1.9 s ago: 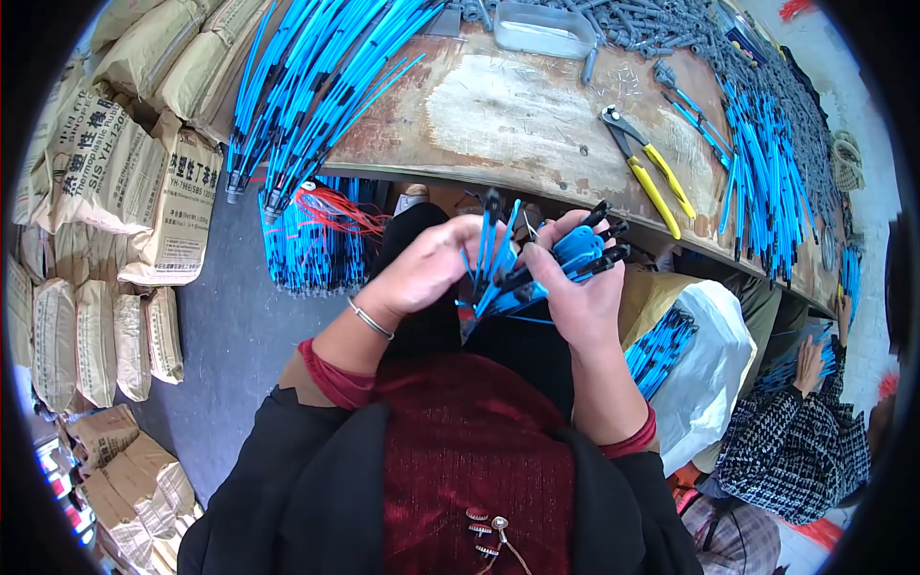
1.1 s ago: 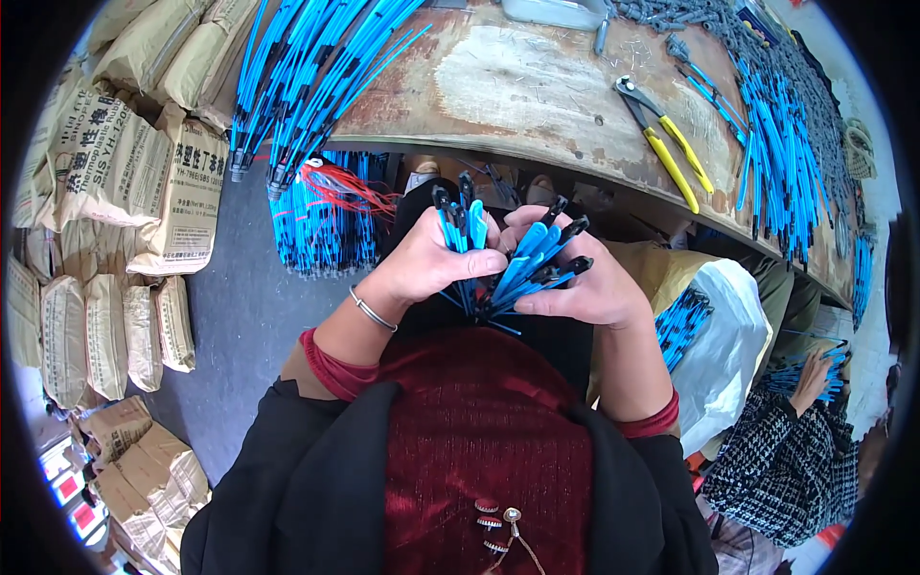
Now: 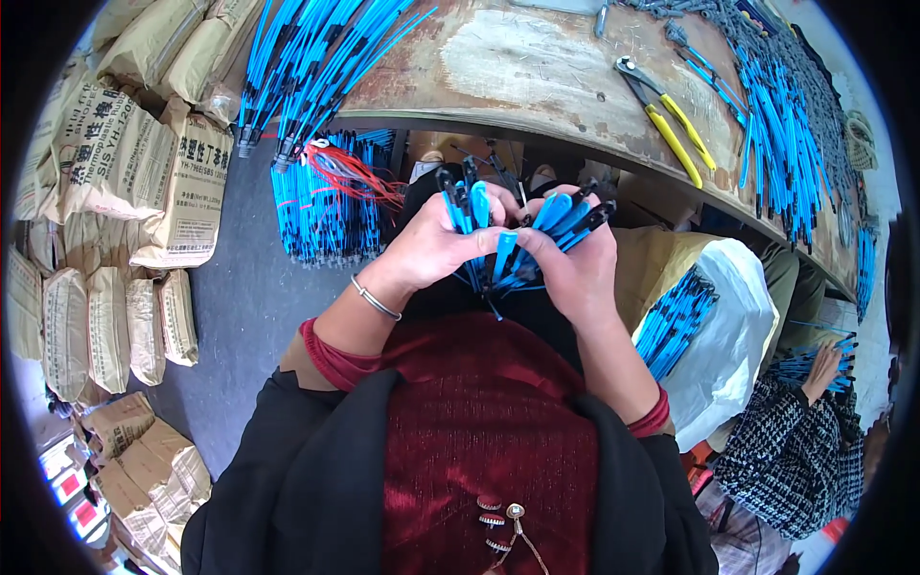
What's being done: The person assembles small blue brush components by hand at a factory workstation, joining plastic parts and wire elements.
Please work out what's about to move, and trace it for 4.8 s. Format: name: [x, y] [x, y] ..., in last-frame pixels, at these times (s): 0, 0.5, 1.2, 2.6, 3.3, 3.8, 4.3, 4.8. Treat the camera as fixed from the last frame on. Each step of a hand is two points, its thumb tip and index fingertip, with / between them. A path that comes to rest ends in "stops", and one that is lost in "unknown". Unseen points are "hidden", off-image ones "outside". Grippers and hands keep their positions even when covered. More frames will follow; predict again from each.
blue rib bundle wired together: [510, 236] [501, 241] [525, 247] [529, 230] [472, 255] [471, 239] [473, 237] [477, 223]
left hand: [512, 236]/[504, 226] [496, 234]/[491, 224] [527, 245]/[519, 237] [586, 20]/outside [451, 224]/[466, 179] [446, 221]/[477, 174] [442, 226]/[477, 196] [449, 216]/[488, 191]
right hand: [516, 237]/[551, 182] [501, 302]/[553, 192] [512, 273]/[524, 271] [527, 250]/[522, 212] [482, 280]/[498, 259] [469, 269]/[491, 242] [471, 268]/[490, 234] [477, 259]/[503, 221]

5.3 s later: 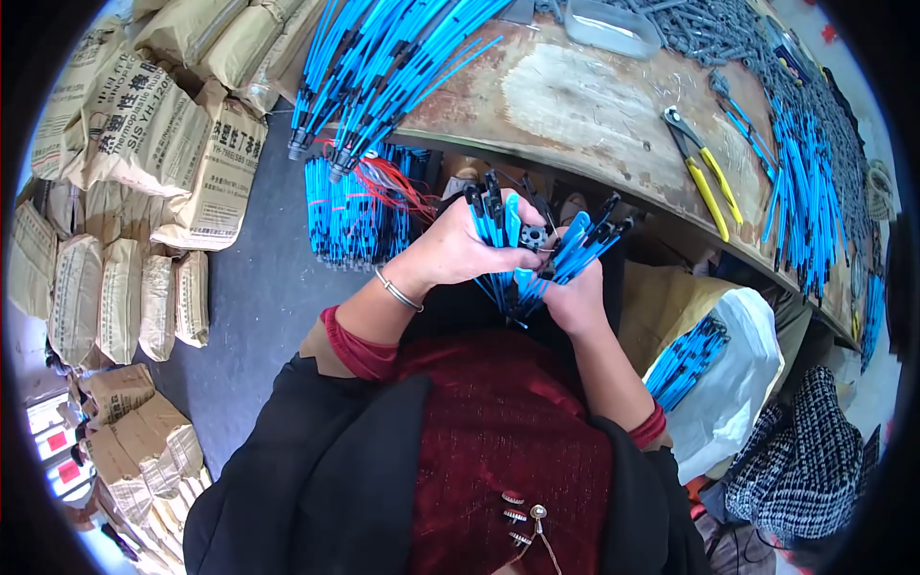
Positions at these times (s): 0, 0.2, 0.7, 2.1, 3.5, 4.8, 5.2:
blue rib bundle wired together: [532, 256] [540, 263] [565, 302] [541, 300] [527, 283] [559, 276] [563, 265]
gray notched plastic hub: [533, 237] [537, 250] [569, 275] [552, 293] [528, 277] [548, 274] [552, 267]
left hand: [529, 265]/[536, 222] [535, 275]/[543, 242] [563, 301]/[574, 273] [551, 277]/[582, 234] [541, 303]/[527, 266] [559, 287]/[557, 244] [569, 283]/[556, 246]
right hand: [519, 276]/[546, 249] [525, 291]/[545, 261] [590, 312]/[581, 306] [550, 324]/[525, 269] [538, 299]/[540, 264] [578, 273]/[574, 250] [596, 287]/[589, 273]

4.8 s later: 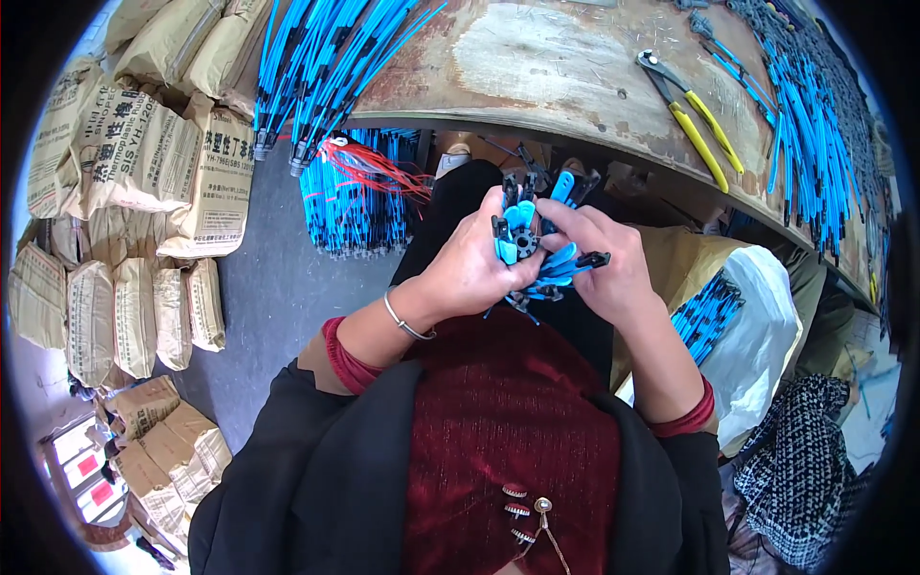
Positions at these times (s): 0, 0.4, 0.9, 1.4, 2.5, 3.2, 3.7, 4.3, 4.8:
blue rib bundle wired together: [535, 244] [536, 232] [533, 253] [515, 246] [549, 272] [544, 279] [539, 266] [533, 257] [532, 260]
gray notched plastic hub: [523, 243] [526, 236] [524, 249] [505, 244] [546, 271] [543, 279] [533, 259] [522, 252] [524, 253]
yellow-handled pliers: [687, 115] [687, 115] [687, 115] [739, 137] [613, 290] [596, 333] [589, 324] [588, 278] [583, 327]
left hand: [538, 256]/[530, 210] [546, 251]/[529, 213] [540, 271]/[544, 226] [532, 270]/[526, 240] [545, 316]/[558, 264] [543, 322]/[560, 283] [538, 305]/[553, 267] [538, 298]/[554, 253] [535, 308]/[554, 267]
right hand: [554, 240]/[546, 214] [577, 254]/[564, 238] [633, 210]/[631, 196] [722, 123]/[723, 98] [647, 306]/[625, 271] [614, 379]/[583, 323] [597, 372]/[582, 314] [637, 314]/[622, 254] [601, 384]/[569, 332]

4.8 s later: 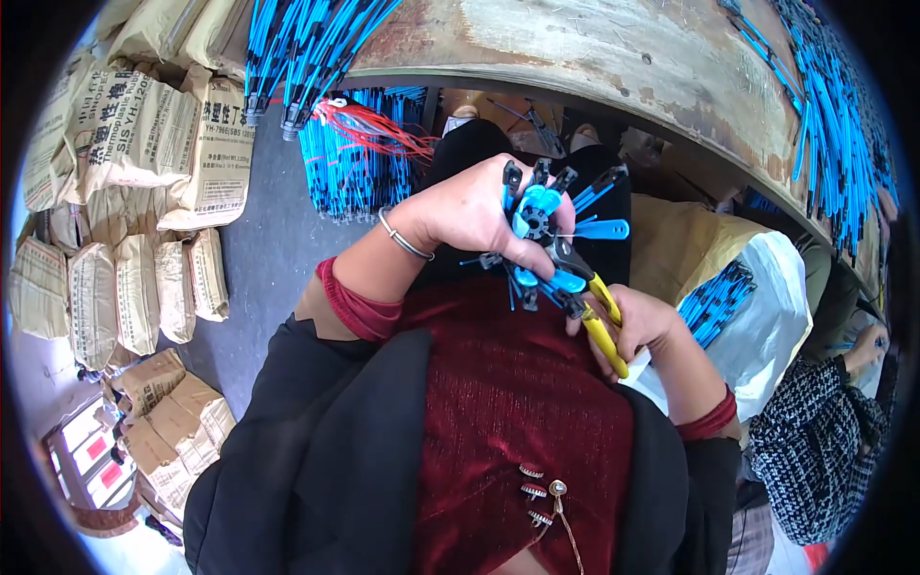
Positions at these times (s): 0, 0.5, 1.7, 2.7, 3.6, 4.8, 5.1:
blue rib bundle wired together: [543, 230] [546, 230] [116, 87] outside outside stops
yellow-handled pliers: [594, 302] [605, 274] [736, 144] [683, 52] stops
bunch of loose blue ribs with black tips: hidden hidden hidden hidden [764, 77] [685, 52] [654, 48]
left hand: [545, 282]/[566, 238] [553, 264]/[554, 223] unknown
right hand: [610, 364]/[578, 306] [619, 307]/[604, 250] [737, 188]/[756, 137] unknown

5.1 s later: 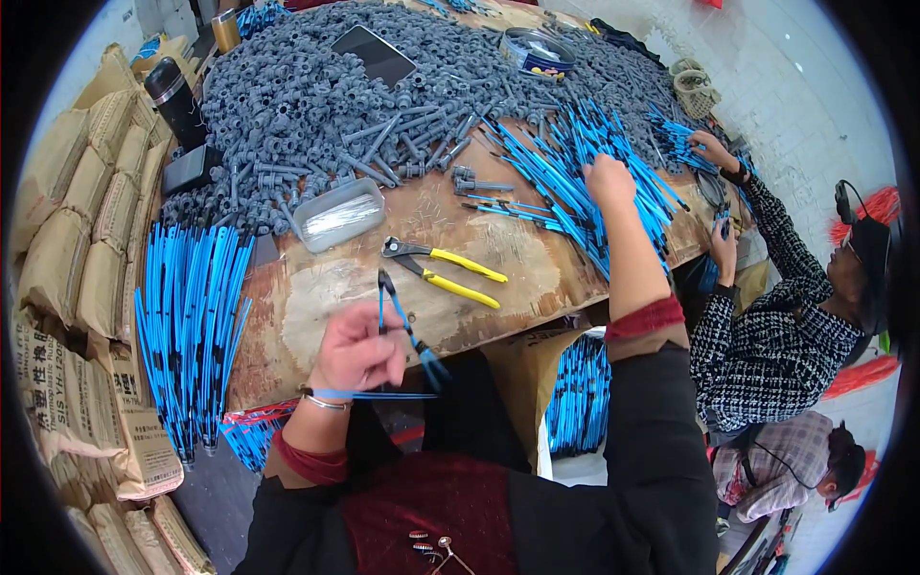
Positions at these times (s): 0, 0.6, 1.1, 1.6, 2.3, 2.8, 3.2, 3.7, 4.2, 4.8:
bunch of loose blue ribs with black tips: [402, 333] [388, 329] [408, 321] [376, 340] [392, 318] [387, 307] [387, 321] [387, 331] [389, 330] [399, 331]
left hand: [378, 346]/[383, 324] [378, 302]/[385, 282] [387, 290]/[386, 265] [351, 333]/[367, 322] [352, 274]/[375, 265] [376, 300]/[380, 272] [385, 347]/[393, 332] [367, 314]/[377, 300] [364, 302]/[374, 286] [369, 291]/[385, 280]
right hand: [589, 155]/[598, 162] [510, 290]/[501, 274] [465, 334]/[460, 316] [568, 164]/[574, 157] [446, 311]/[460, 305] [479, 209]/[471, 199] [513, 161]/[525, 158] [517, 165]/[524, 157] [486, 135]/[484, 140] [447, 337]/[452, 327]

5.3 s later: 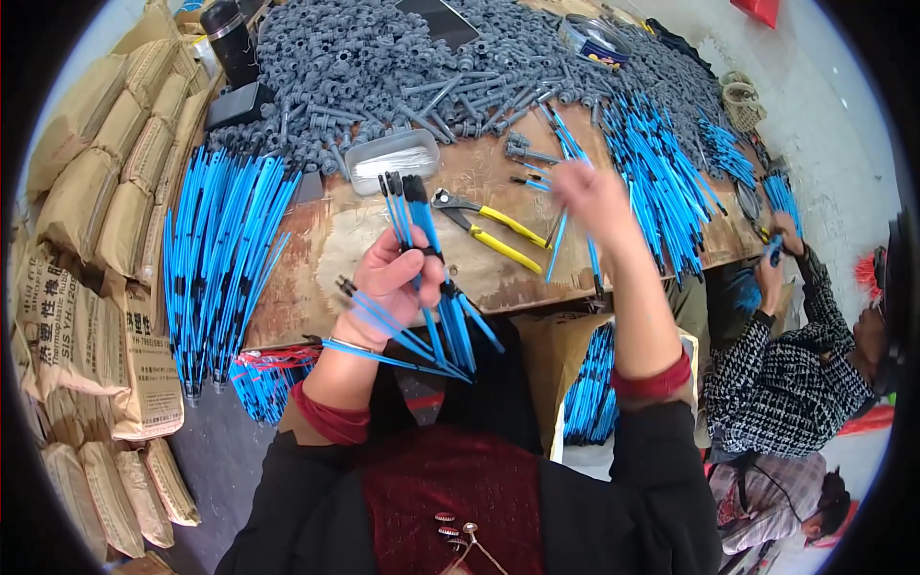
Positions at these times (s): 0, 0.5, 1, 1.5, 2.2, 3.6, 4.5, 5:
bunch of loose blue ribs with black tips: [428, 276] [425, 274] [428, 277] [436, 268] [446, 277] [435, 273] [445, 287] [433, 335]
left hand: [405, 255]/[419, 239] [396, 247]/[411, 233] [403, 236]/[421, 220] [409, 248]/[423, 230] [413, 251]/[430, 232] [431, 253]/[436, 234] [450, 271]/[456, 246] [449, 350]/[458, 324]
right hand: [557, 181]/[552, 180] [594, 119]/[605, 127] [515, 272]/[527, 283] [574, 183]/[586, 181] [516, 288]/[513, 279] [658, 139]/[655, 133] [494, 304]/[495, 298] [579, 190]/[573, 186]

